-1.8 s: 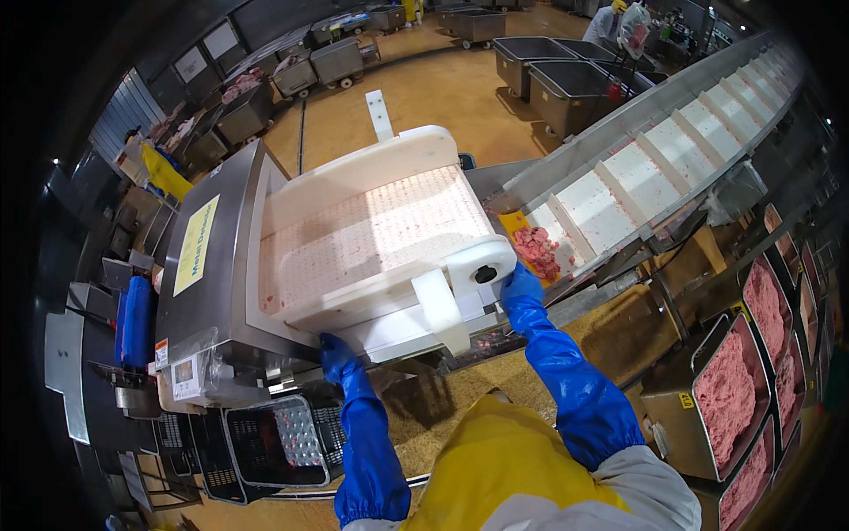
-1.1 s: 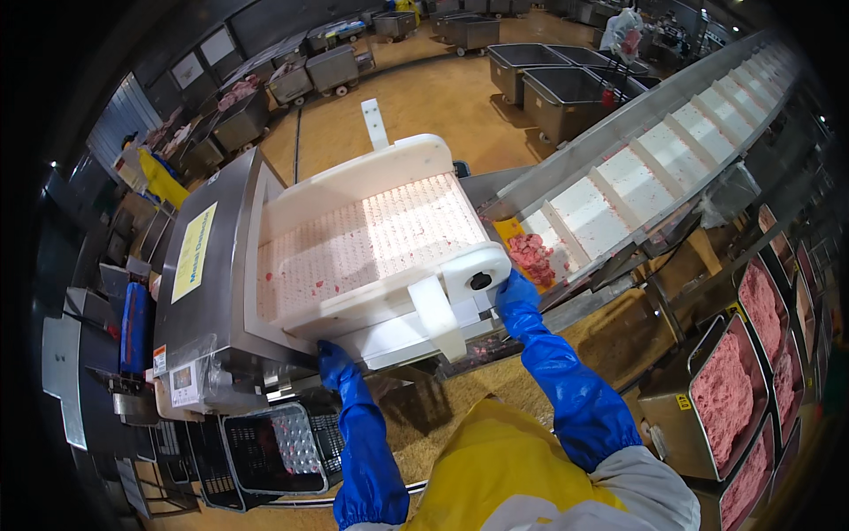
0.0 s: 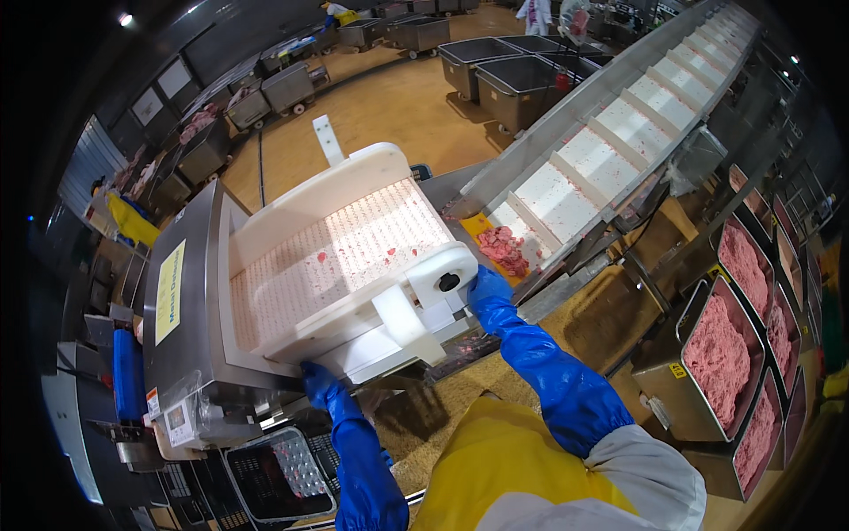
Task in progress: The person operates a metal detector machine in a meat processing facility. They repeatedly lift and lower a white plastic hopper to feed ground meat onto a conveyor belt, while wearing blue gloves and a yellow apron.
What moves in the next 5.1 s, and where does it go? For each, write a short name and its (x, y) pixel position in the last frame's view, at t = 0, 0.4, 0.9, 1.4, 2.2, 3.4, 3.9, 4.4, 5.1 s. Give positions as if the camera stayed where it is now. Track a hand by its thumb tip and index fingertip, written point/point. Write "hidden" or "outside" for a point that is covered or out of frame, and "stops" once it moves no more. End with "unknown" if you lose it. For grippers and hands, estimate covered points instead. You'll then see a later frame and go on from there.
left hand: (304, 361)/(316, 376) (302, 357)/(310, 371) (308, 362)/(290, 364) (303, 361)/(312, 376) (308, 358)/(318, 369) (307, 358)/(317, 369) (314, 362)/(311, 363) (310, 356)/(328, 365) (310, 359)/(326, 370)

